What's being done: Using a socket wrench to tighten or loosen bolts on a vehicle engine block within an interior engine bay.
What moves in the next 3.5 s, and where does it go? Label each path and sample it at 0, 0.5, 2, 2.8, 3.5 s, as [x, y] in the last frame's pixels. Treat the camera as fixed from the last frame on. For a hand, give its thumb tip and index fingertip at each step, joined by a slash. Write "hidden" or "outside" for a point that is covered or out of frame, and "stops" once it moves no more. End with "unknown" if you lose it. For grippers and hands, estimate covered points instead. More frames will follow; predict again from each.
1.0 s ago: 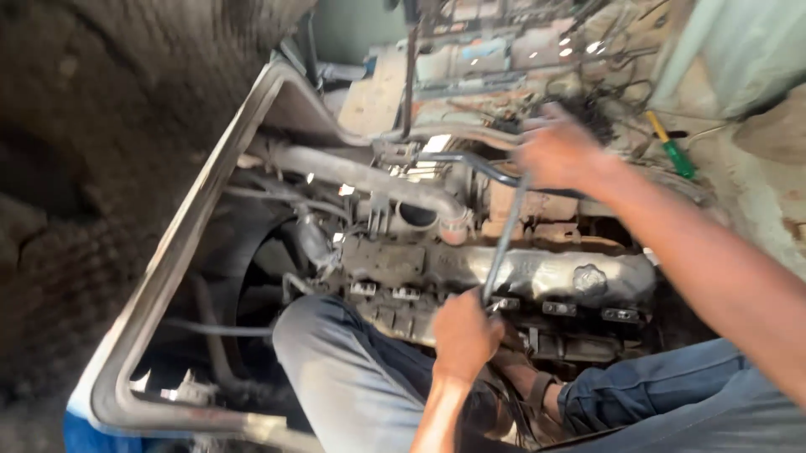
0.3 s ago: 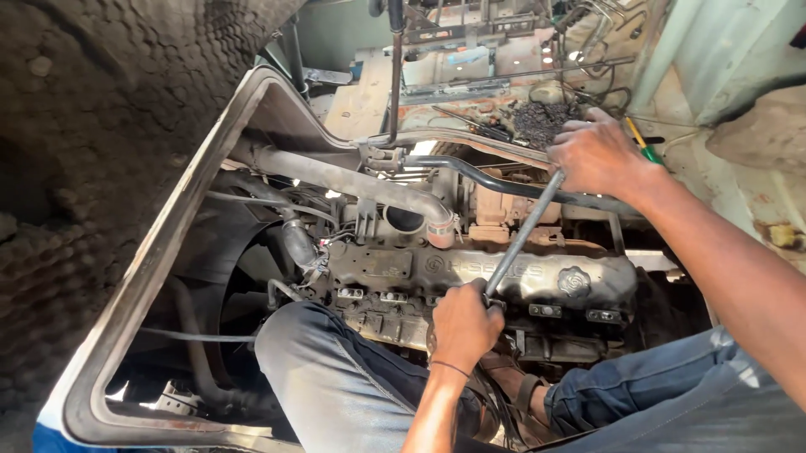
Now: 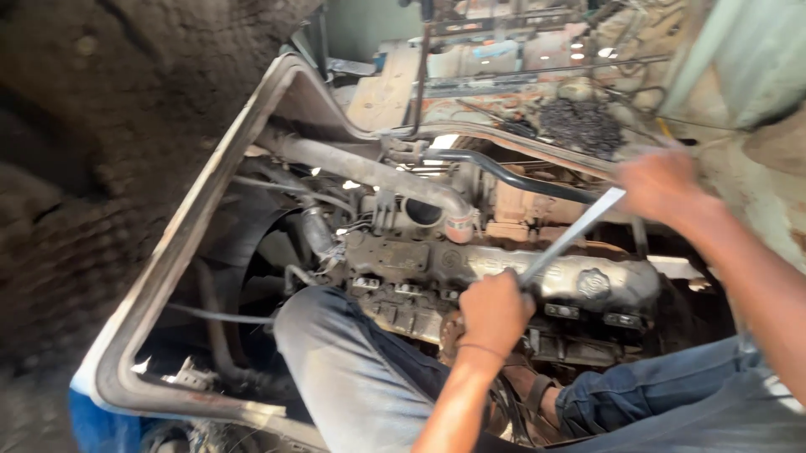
long metal socket wrench with sliding T-handle: [569, 235] [635, 281] [603, 299] [675, 297] [633, 282]
left hand: [521, 299]/[509, 289] [564, 316]/[549, 303] [565, 277]/[555, 293] [660, 277]/[643, 292] [644, 242]/[628, 260]
right hand: [620, 208]/[633, 194] [679, 266]/[713, 265] [699, 307]/[704, 298] [740, 320]/[772, 326] [702, 326]/[716, 322]

